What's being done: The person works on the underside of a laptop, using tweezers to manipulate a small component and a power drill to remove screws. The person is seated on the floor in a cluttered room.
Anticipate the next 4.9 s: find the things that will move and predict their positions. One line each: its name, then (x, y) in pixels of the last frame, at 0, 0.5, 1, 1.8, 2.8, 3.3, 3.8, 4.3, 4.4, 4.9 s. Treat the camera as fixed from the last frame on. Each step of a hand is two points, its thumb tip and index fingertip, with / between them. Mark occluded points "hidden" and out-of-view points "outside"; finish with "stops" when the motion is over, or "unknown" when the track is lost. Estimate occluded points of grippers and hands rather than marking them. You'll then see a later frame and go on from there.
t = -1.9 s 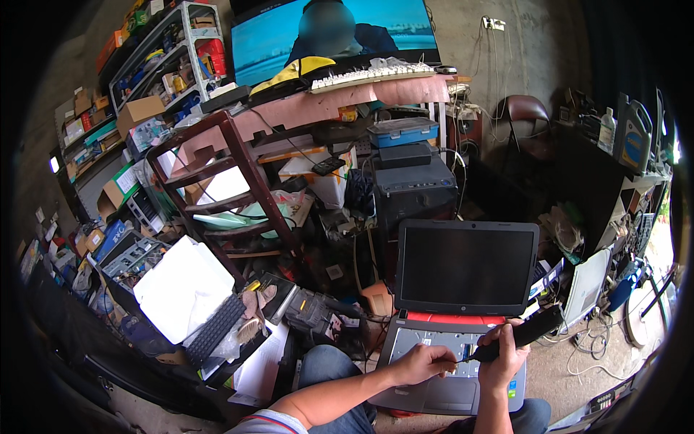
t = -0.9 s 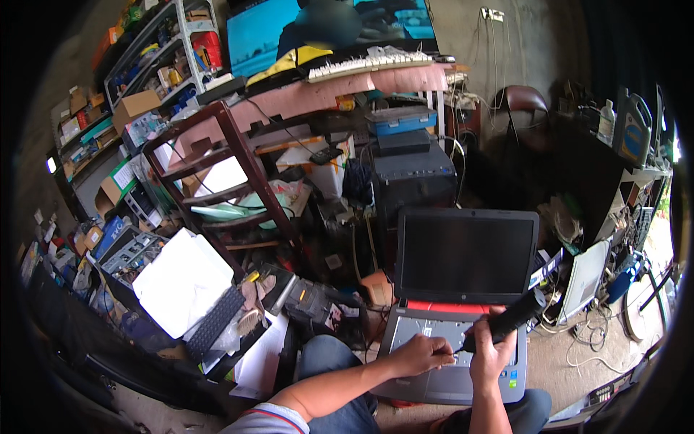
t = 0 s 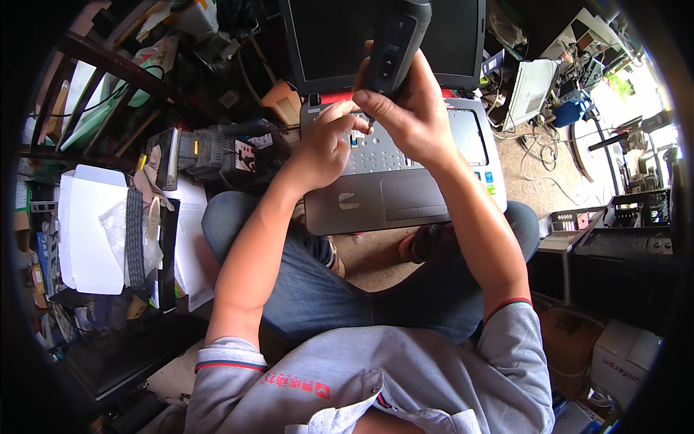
black electric screwdriver: (393, 52) (364, 69) (360, 74) (342, 95) (338, 100) (341, 101) (340, 101) (339, 103) stops
left hand: (339, 141)/(364, 131) (322, 153)/(345, 143) (323, 156)/(345, 143) (350, 151)/(349, 142) stops
right hand: (354, 93)/(373, 57) (334, 111)/(349, 68) (332, 117)/(343, 71) (329, 119)/(334, 96) (323, 122)/(332, 93) (323, 123)/(331, 97) stops

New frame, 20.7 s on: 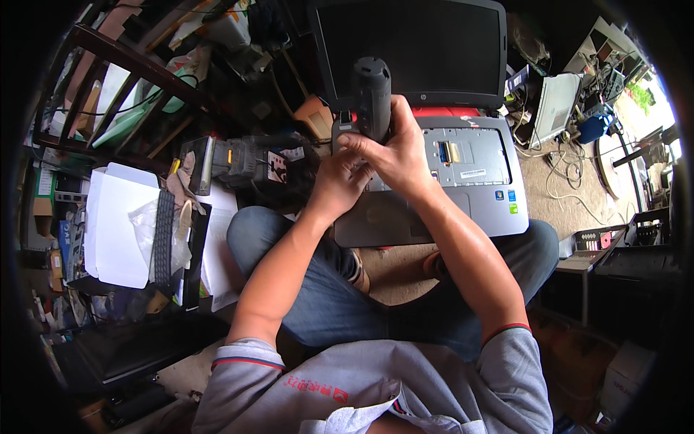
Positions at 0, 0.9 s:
right hand: (343, 138)/(369, 107) (356, 131)/(371, 109)

